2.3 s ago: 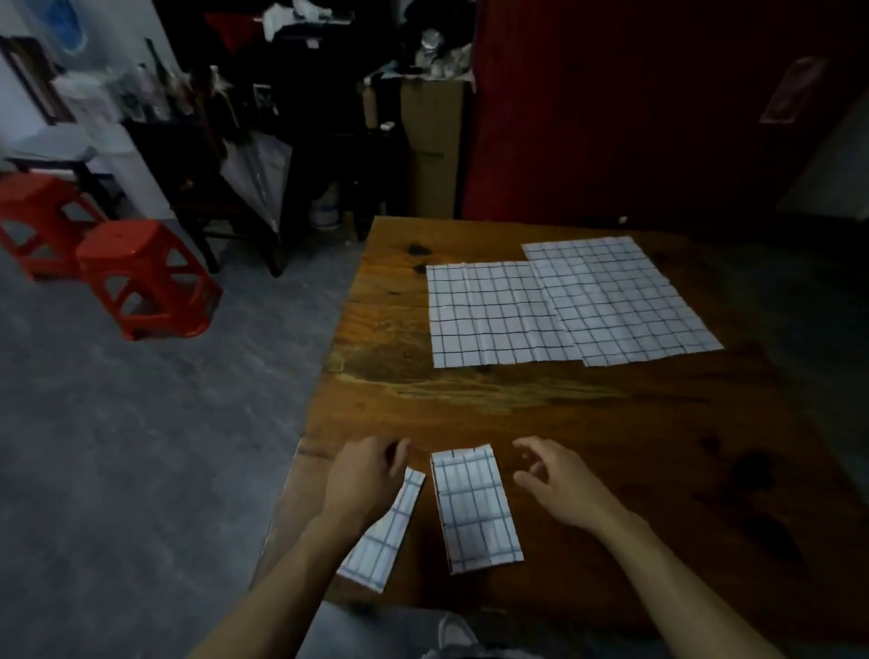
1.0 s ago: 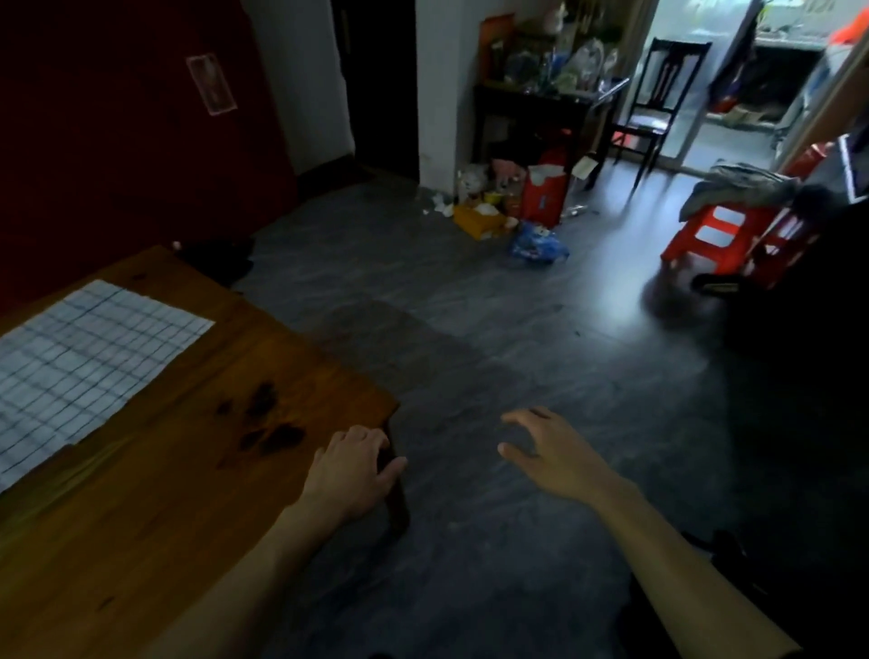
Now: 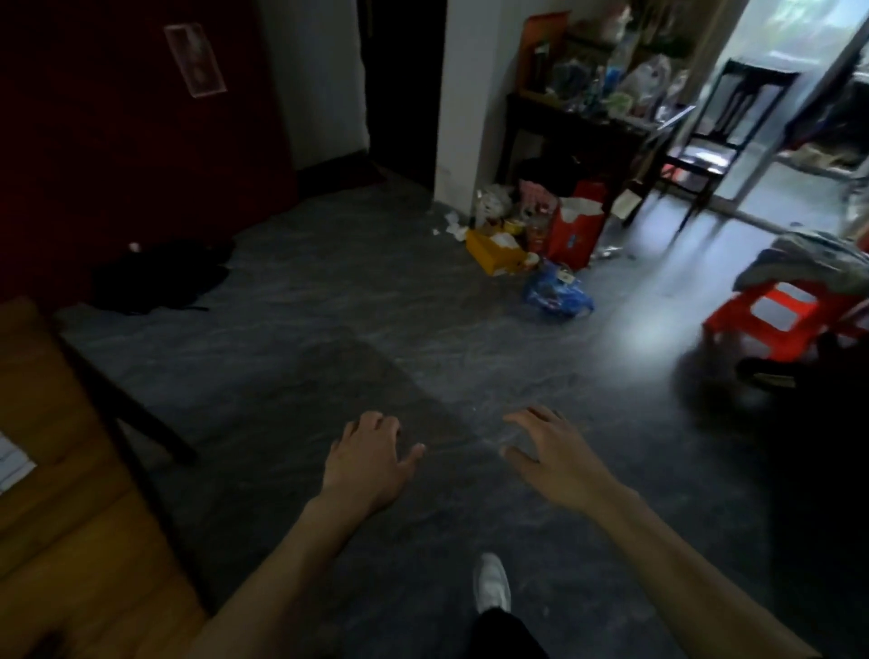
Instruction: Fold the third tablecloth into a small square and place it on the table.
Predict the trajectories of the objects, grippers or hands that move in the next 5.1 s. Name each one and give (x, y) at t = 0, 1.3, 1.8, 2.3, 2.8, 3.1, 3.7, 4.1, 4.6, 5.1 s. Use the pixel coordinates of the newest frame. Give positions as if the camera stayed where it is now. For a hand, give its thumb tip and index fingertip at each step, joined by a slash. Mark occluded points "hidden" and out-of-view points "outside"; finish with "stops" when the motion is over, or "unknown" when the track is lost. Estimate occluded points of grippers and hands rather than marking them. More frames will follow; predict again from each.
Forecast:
left hand: (421, 445)/(399, 433) (216, 237)/(202, 246) (149, 226)/(139, 233) (65, 189)/(56, 201) outside outside outside outside outside outside
right hand: (501, 446)/(504, 416) (265, 206)/(257, 199) (181, 190)/(173, 188) (90, 157)/(76, 157) outside outside outside outside outside outside

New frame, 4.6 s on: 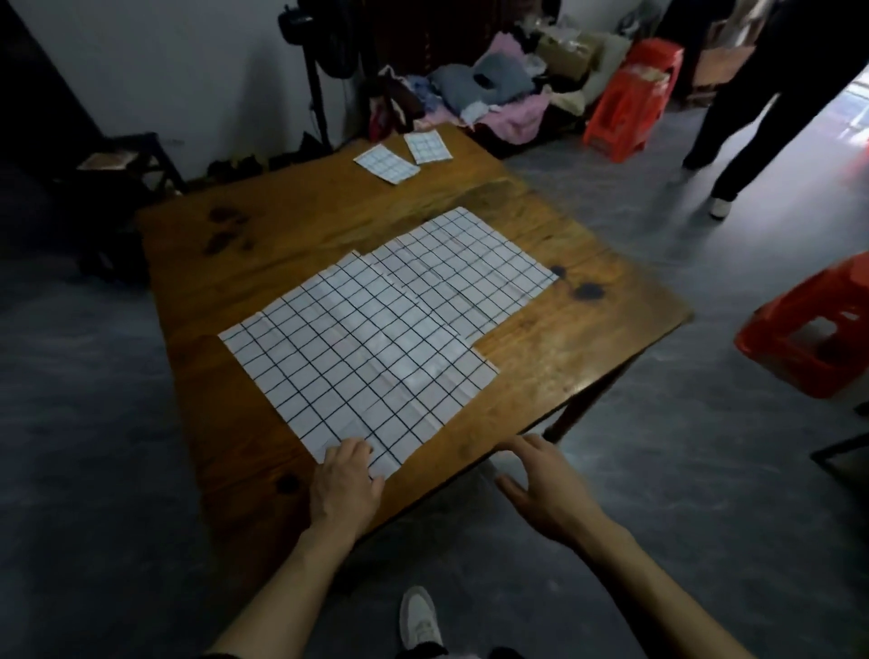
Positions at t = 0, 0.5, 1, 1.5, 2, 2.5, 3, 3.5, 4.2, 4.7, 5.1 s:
white checkered tablecloth: (360, 359) (360, 359) (358, 389) (373, 419) (380, 423) (384, 414) (383, 422) (386, 417) (393, 415) (390, 421) (395, 403)
left hand: (384, 472)/(373, 446) (380, 470)/(382, 461) (381, 482)/(386, 478) (385, 560)/(377, 548) (318, 512)/(324, 504) (280, 401)/(289, 398) (329, 431)/(318, 408) (386, 455)/(381, 416) (366, 501)/(354, 467) (386, 573)/(378, 520) (405, 468)/(402, 467)
right hand: (493, 471)/(489, 440) (493, 401)/(477, 388) (480, 392)/(464, 382) (492, 412)/(493, 419) (479, 387)/(478, 391) (428, 317)/(428, 318) (426, 381)/(411, 352) (422, 436)/(395, 402) (453, 408)/(437, 393) (446, 402)/(427, 375) (440, 469)/(416, 423)

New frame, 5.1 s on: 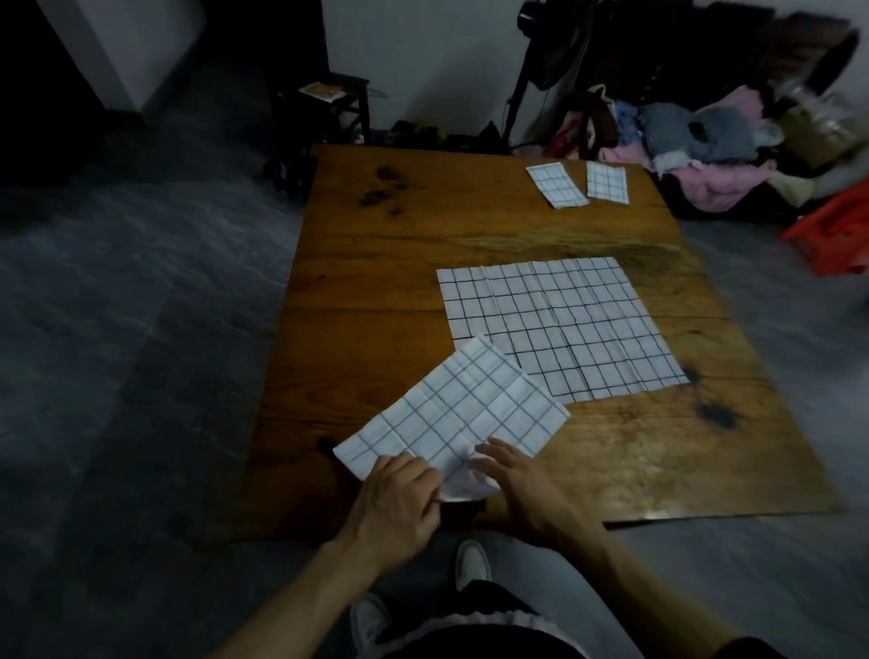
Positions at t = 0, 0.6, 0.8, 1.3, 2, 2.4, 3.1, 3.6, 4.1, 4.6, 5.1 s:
white checkered tablecloth: (454, 421) (525, 450) (548, 450) (554, 447) (533, 437) (533, 435) (536, 434) (535, 436) (536, 435) (554, 432) (580, 459)
left hand: (436, 502)/(434, 500) (519, 526)/(525, 475) (500, 494)/(504, 472) (495, 435)/(485, 405) (502, 481)/(513, 466) (497, 486)/(517, 459) (508, 495)/(518, 485) (489, 478)/(500, 465) (486, 468)/(497, 460) (525, 469)/(523, 467) (582, 479)/(570, 448)
right hand: (468, 518)/(465, 458) (572, 505)/(567, 514) (602, 487)/(588, 478) (616, 457)/(618, 438) (572, 480)/(562, 465) (576, 490)/(570, 489) (564, 495)/(554, 483) (585, 501)/(576, 507) (584, 499)/(578, 503) (551, 499)/(550, 460) (608, 443)/(602, 427)

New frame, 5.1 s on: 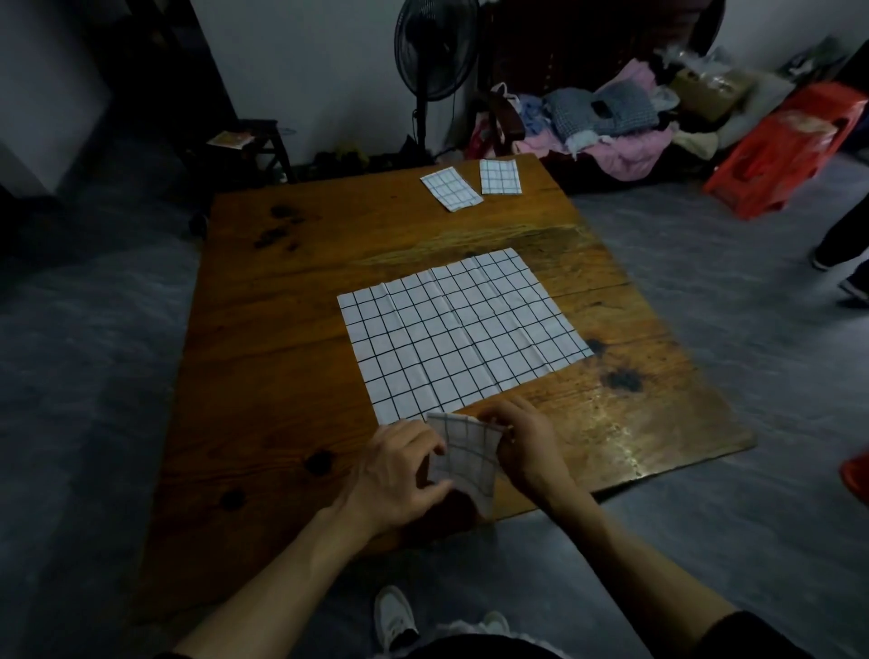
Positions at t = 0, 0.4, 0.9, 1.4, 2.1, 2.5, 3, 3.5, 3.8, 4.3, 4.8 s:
white checkered tablecloth: (459, 459) (470, 471) (445, 459) (400, 490) (403, 473) (407, 472) (404, 474) (393, 459) (378, 468) (276, 614) outside
left hand: (456, 480)/(444, 451) (439, 443)/(442, 422) (424, 440)/(423, 439) (372, 459)/(370, 467) (389, 482)/(395, 447) (378, 476)/(374, 438) (371, 457)/(368, 442) (363, 438)/(359, 438) (338, 457)/(334, 456) (223, 614)/(216, 626) outside
right hand: (489, 436)/(480, 423) (487, 442)/(483, 435) (471, 433)/(459, 418) (425, 449)/(430, 455) (425, 480)/(406, 442) (446, 475)/(436, 448) (448, 443)/(440, 418) (424, 441)/(431, 443) (420, 456)/(420, 459) (308, 579)/(302, 571) outside

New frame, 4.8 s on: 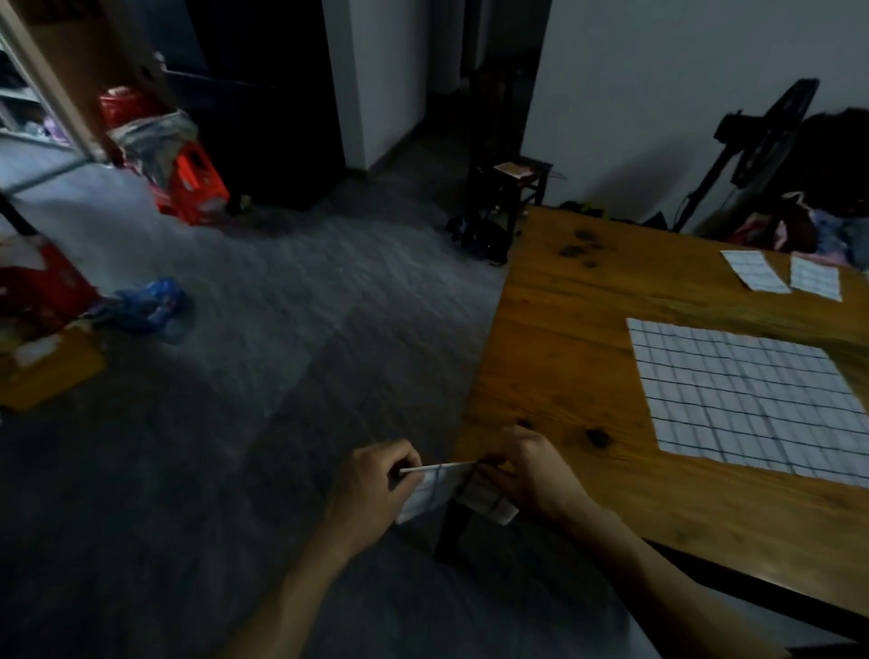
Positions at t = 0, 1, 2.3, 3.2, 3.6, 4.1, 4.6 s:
white checkered tablecloth: (454, 489) (395, 268) (478, 163) (591, 131) (627, 143) (680, 177) (701, 219)
left hand: (421, 475)/(414, 477) (362, 238)/(358, 239) (466, 127)/(465, 125) (592, 110)/(594, 110) (632, 127)/(632, 124) (685, 162)/(694, 167) (720, 211)/(722, 218)
right hand: (478, 462)/(476, 465) (417, 248)/(413, 247) (495, 159)/(493, 159) (598, 118)/(598, 120) (635, 128)/(633, 130) (679, 156)/(681, 164) (709, 202)/(710, 203)

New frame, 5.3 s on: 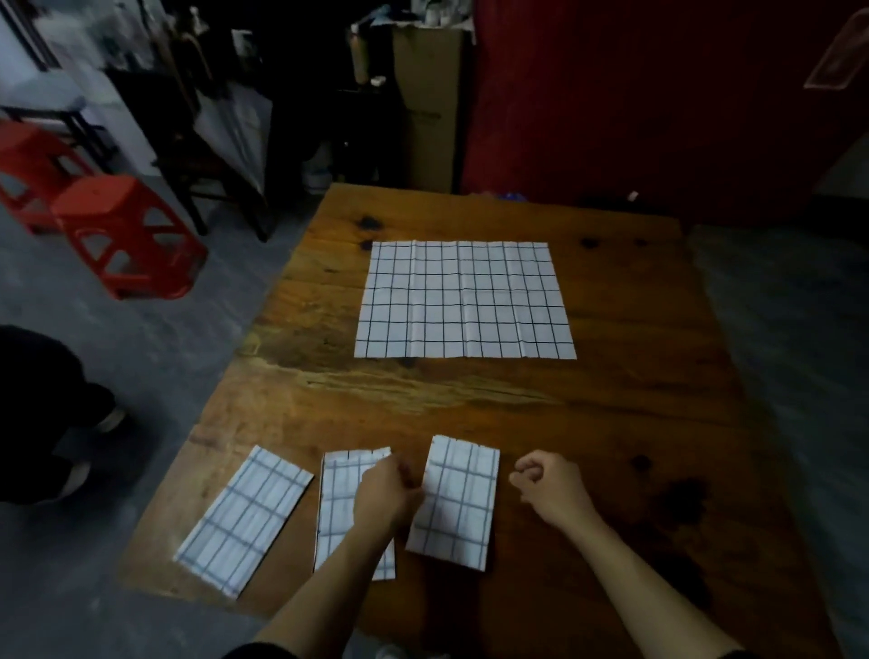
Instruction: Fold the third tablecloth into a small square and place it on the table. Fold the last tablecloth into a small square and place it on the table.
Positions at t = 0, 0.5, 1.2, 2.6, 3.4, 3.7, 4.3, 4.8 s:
left hand: (421, 488)/(415, 480) (474, 456)/(470, 440) outside outside outside (863, 196)/(840, 185) (759, 127)/(743, 123) (695, 115)/(681, 114)
right hand: (510, 473)/(515, 468) (582, 497)/(586, 469) outside outside outside outside (780, 126)/(765, 111) (705, 108)/(687, 99)

